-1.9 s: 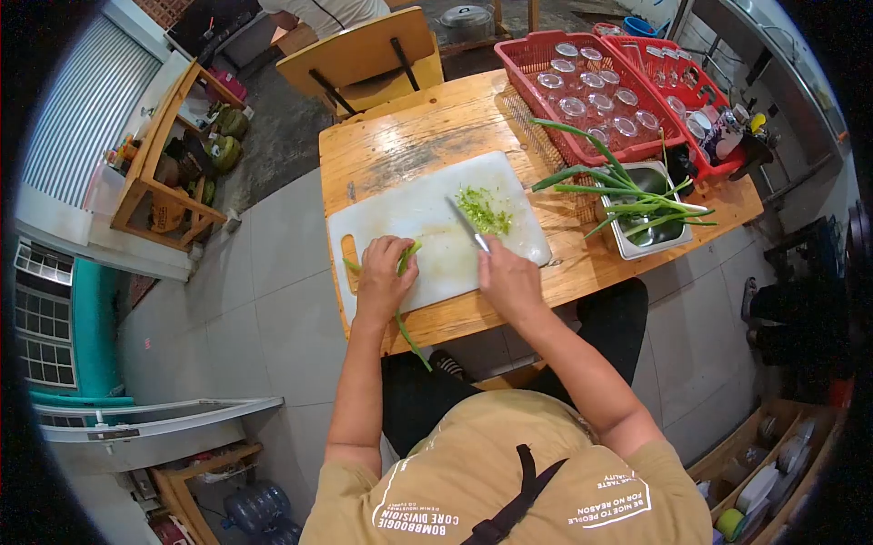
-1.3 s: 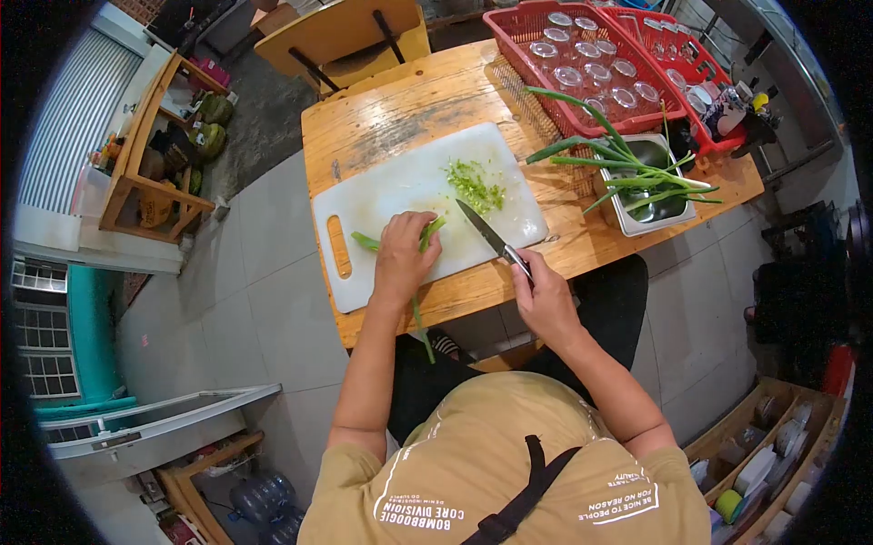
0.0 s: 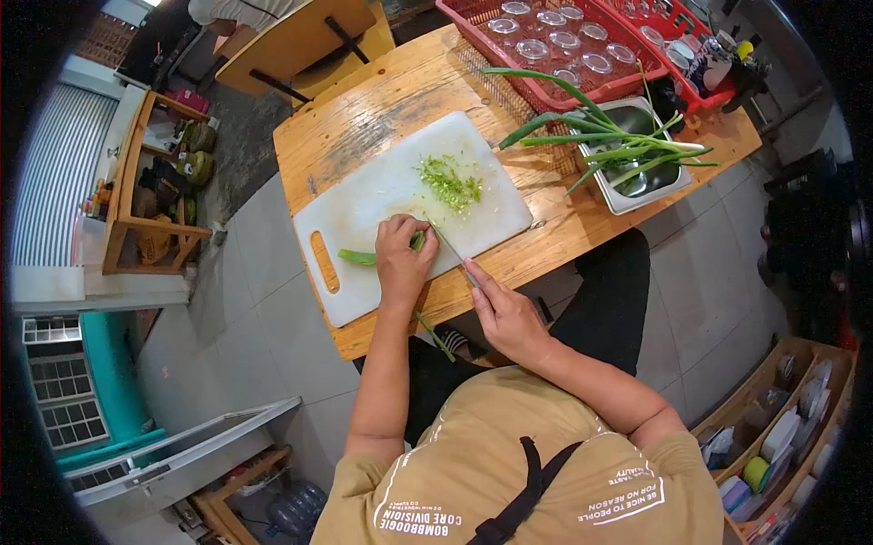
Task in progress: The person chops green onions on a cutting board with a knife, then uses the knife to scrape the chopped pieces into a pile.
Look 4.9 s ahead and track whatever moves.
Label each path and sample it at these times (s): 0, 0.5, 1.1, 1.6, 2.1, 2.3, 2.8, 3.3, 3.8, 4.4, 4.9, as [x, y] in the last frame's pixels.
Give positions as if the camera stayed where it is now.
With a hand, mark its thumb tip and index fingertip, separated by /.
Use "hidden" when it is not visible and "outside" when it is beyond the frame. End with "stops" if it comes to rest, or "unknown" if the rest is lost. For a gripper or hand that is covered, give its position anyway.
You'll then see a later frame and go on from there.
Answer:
right hand: [475, 291]/[469, 254] [467, 281]/[459, 247] [470, 283]/[461, 254] [462, 279]/[457, 247] [472, 280]/[466, 251] [471, 286]/[465, 251] [481, 294]/[471, 256] [488, 283]/[482, 248] [482, 280]/[476, 248] stops

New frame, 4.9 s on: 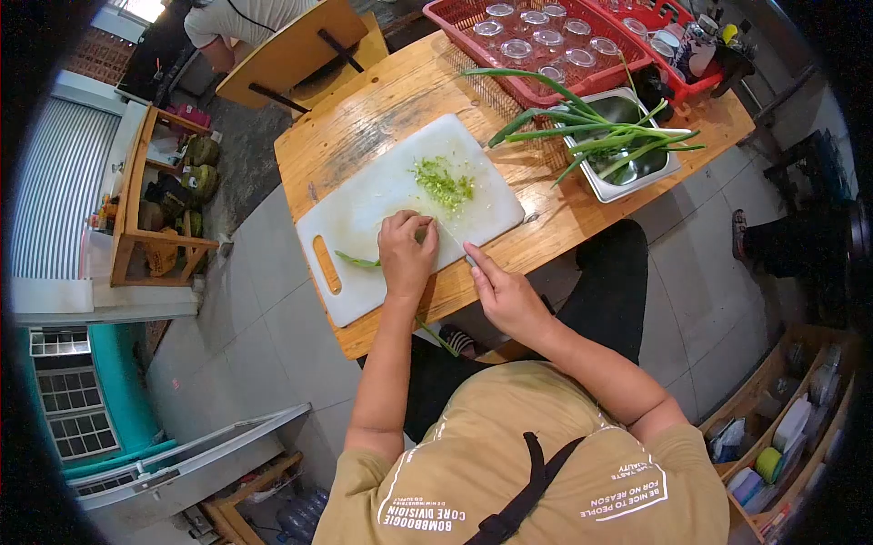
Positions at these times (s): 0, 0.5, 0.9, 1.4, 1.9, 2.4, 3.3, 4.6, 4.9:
kitchen knife: [462, 251] [452, 241] [457, 244] [461, 252] [461, 254] [458, 250] [464, 247] [461, 235] [455, 234]
left hand: [432, 221]/[428, 219] [431, 223]/[426, 218] [431, 222]/[427, 219] [429, 223]/[424, 219] [428, 221]/[425, 220] [426, 218]/[424, 218] [427, 208]/[425, 209] [431, 217]/[427, 214] [405, 225]/[400, 221]

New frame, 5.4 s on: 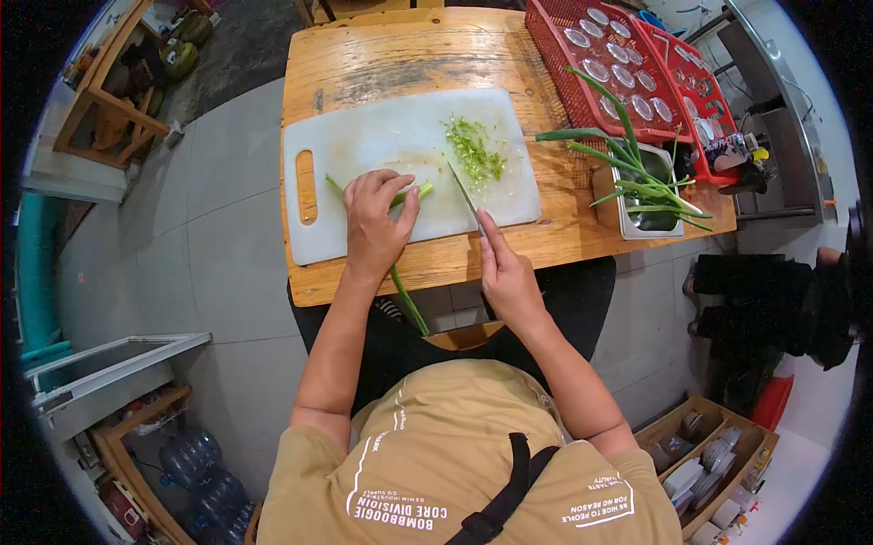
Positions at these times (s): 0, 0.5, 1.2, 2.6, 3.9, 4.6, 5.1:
kitchen knife: [473, 211] [477, 198] [479, 184] [468, 182] [452, 172] [486, 181] [477, 178]
long green onion stalk: [393, 203] [398, 210] [363, 203] [348, 203] stops
left hand: [415, 187]/[410, 177] [415, 192]/[412, 183] [433, 176]/[426, 170] [415, 173]/[411, 168] stops
right hand: [481, 236]/[479, 202] [485, 230]/[483, 196] [490, 205]/[486, 177] [478, 206]/[477, 176] [465, 190]/[461, 163] [498, 199]/[495, 176] [487, 197]/[485, 172]

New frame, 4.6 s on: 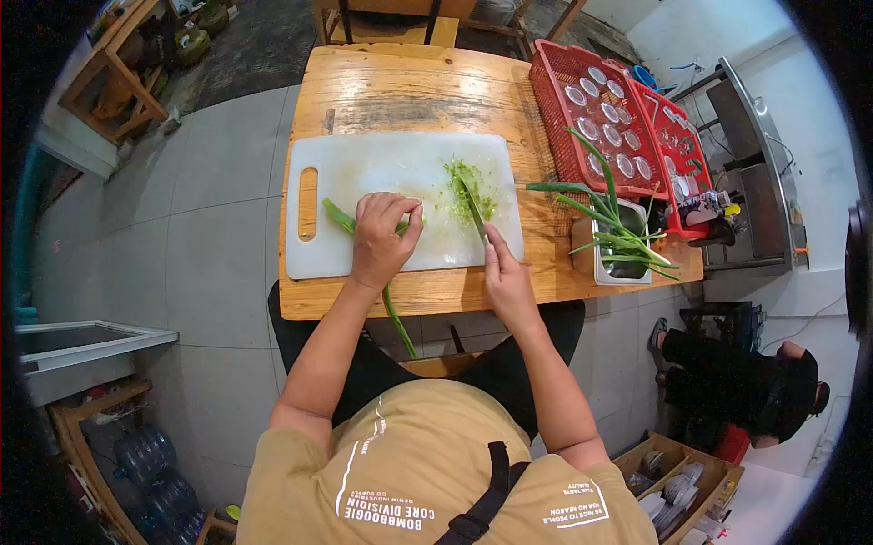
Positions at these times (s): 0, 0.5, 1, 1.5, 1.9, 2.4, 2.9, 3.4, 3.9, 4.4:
kitchen knife: [479, 222] [471, 218] [473, 199] [466, 212] [512, 233] [508, 229] [506, 197] [511, 236] [500, 241] [481, 226]
right hand: [488, 240]/[487, 218] [478, 237]/[479, 214] [480, 213]/[479, 192] [473, 232]/[474, 211] [520, 247]/[517, 251] [514, 245]/[517, 230] [517, 206]/[518, 193] [514, 254]/[521, 230] [511, 268]/[515, 240] [497, 258]/[490, 228]

